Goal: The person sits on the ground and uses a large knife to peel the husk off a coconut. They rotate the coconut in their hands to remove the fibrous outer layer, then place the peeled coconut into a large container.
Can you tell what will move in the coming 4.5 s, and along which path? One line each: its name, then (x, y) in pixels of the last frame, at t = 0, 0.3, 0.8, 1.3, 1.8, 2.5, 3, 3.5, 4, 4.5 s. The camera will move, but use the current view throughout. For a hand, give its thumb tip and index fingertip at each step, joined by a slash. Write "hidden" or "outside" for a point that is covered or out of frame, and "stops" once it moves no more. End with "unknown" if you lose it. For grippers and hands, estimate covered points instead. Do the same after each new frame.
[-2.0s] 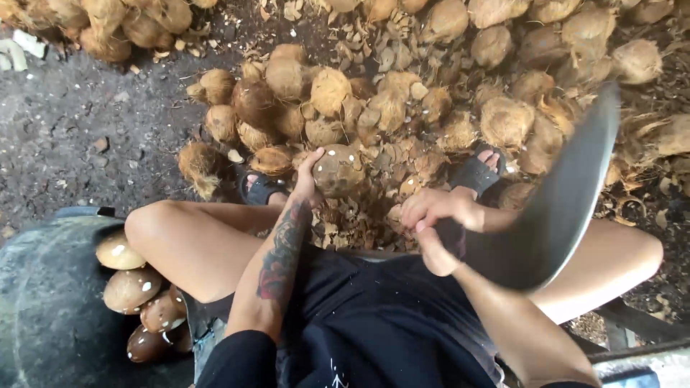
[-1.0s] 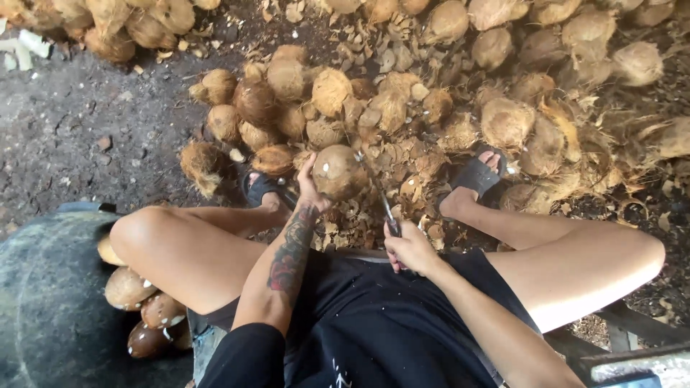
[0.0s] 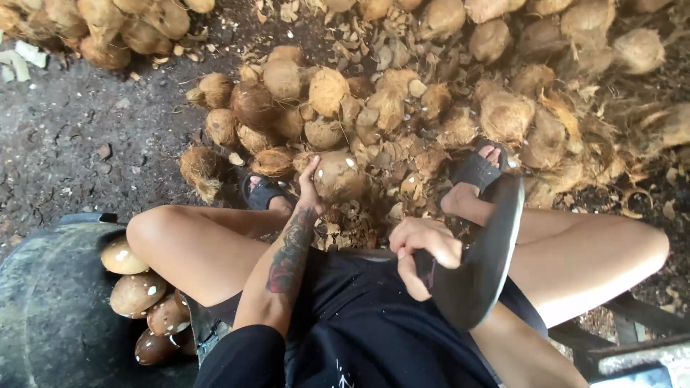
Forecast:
large curved knife: (482, 264) (374, 196) (384, 210) (545, 187) (396, 196) (437, 170) (404, 194) (388, 216) (414, 229) (507, 217)
left hand: (317, 154)/(334, 158) (312, 154)/(332, 155) (320, 159)/(335, 159) (334, 162)/(348, 161) (332, 157)/(336, 153) (319, 149)/(337, 149) (308, 152)/(336, 151) (305, 151)/(330, 147) (317, 152)/(334, 154) (311, 147)/(331, 148)
right hand: (394, 246)/(399, 254) (381, 249)/(388, 256) (385, 243)/(394, 254) (424, 256)/(443, 254) (392, 228)/(396, 238) (403, 232)/(406, 234) (398, 225)/(399, 235) (384, 242)/(390, 257) (387, 234)/(390, 233) (399, 236)/(411, 252)

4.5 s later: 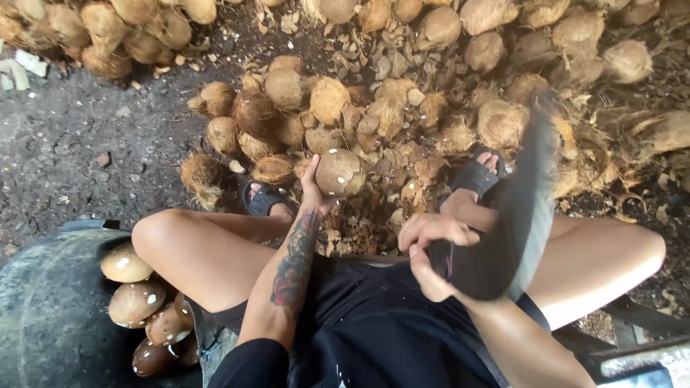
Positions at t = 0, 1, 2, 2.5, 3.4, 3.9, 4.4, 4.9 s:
large curved knife: (515, 221) (377, 202) (376, 202) (601, 277) (434, 205) (404, 199) (396, 226) (423, 228)
left hand: (316, 155)/(334, 156) (314, 157)/(338, 155) (328, 161)/(340, 146) (305, 157)/(338, 144) (313, 146)/(335, 142) (305, 141)/(344, 140) (308, 153)/(336, 151) (305, 155)/(323, 150)
right hand: (409, 241)/(421, 256) (391, 251)/(396, 254) (378, 257)/(383, 250) (439, 247)/(450, 248) (395, 286)/(406, 288) (397, 240)/(399, 243) (392, 248)/(397, 258) (384, 242)/(388, 246)

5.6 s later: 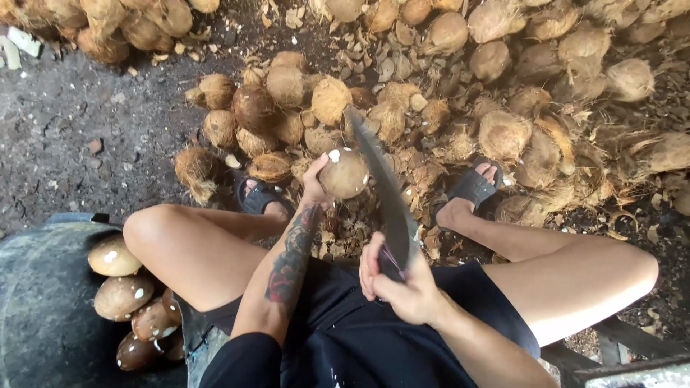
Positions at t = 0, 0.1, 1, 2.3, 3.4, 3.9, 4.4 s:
large curved knife: (388, 199) (468, 255) (450, 273) (387, 193) (374, 215) (407, 188) (378, 196)
left hand: (326, 158)/(337, 152) (318, 157)/(336, 156) (313, 163)/(339, 164) (309, 154)/(337, 152) (344, 159)/(342, 160) (315, 152)/(340, 152) (335, 159)/(343, 163)
right hand: (370, 278)/(375, 284) (377, 275)/(383, 286) (394, 266)/(403, 273) (386, 238)/(389, 234) (395, 243)/(392, 232) (404, 232)/(406, 236) (388, 236)/(387, 223)

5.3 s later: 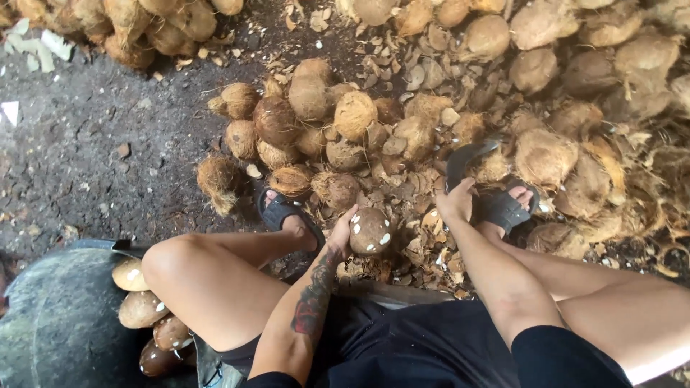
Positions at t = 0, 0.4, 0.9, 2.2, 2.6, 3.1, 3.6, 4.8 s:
smooth coconut with white nicks: (370, 231) (364, 213) (376, 207) (196, 312) (189, 308) stops
hairy brown coconut: (219, 177) (219, 177) (219, 177) (219, 177) (219, 177) (219, 177) hidden (193, 70)
left hand: (360, 204)/(373, 214) (344, 196)/(360, 194) (324, 167)/(342, 174) outside (180, 380)/(169, 375) (114, 314)/(100, 301) (194, 147)/(197, 152) (189, 57)/(172, 58)
right hand: (441, 191)/(460, 183) (434, 184)/(449, 180) (400, 169)/(372, 174) (213, 325)/(186, 300) (200, 313)/(180, 291) (104, 221)/(90, 207) (294, 99)/(299, 99) (376, 180)/(377, 169)

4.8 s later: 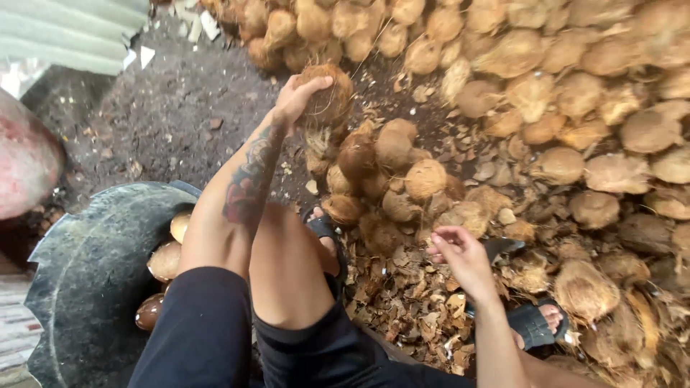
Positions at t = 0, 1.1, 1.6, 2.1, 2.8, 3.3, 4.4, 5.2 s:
large curved knife: (494, 250) (494, 250) (494, 250) (494, 250) (494, 250) (494, 250) (481, 256) outside
hairy brown coconut: (323, 94) (414, 301) (408, 291) (402, 315) (425, 296) (390, 267) (375, 245) (387, 254)
piece of fibrous coconut husk: hidden (452, 283) (458, 290) (451, 273) (507, 293) outside hidden hidden
left hand: (324, 83)/(306, 78) (418, 311)/(433, 260) (411, 285)/(438, 265) (404, 292)/(420, 272) (430, 259)/(427, 260) (387, 243)/(406, 257) (360, 217)/(381, 224) (374, 225)/(386, 230)
right hand: (434, 240)/(436, 231) (429, 287)/(439, 272) (467, 275)/(469, 289) (415, 294)/(432, 274) (482, 278)/(464, 283) outside (454, 282)/(475, 277) outside

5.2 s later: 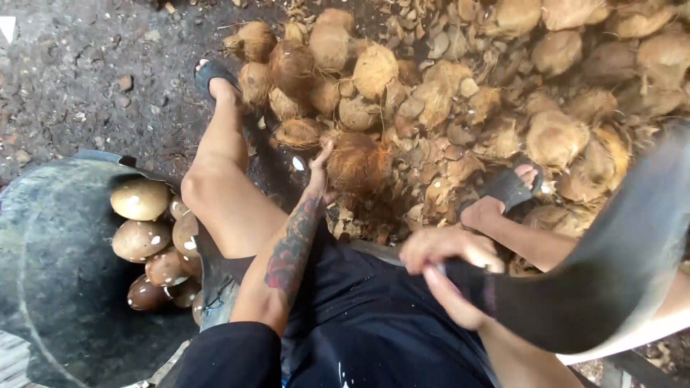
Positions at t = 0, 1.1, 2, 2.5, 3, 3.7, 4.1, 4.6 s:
large curved knife: (593, 280) (399, 194) (393, 207) (475, 255) (503, 233) (540, 200) (422, 204) (397, 217)
hairy brown coconut: (356, 165) (346, 164) (350, 168) (353, 163) (362, 176) (347, 165) (340, 166) (340, 158)
left hand: (330, 137)/(348, 142) (317, 138)/(339, 139) (332, 137)/(346, 147) (328, 146)/(341, 150) (338, 152)/(354, 152) (319, 142)/(343, 148) (308, 133)/(340, 135) (311, 138)/(336, 137)
right hand: (421, 263)/(423, 262) (399, 253)/(405, 253) (399, 247)/(402, 247) (404, 245)/(407, 251) (423, 275)/(427, 278) (425, 246)/(431, 248) (414, 237)/(415, 241) (393, 243)/(391, 244)

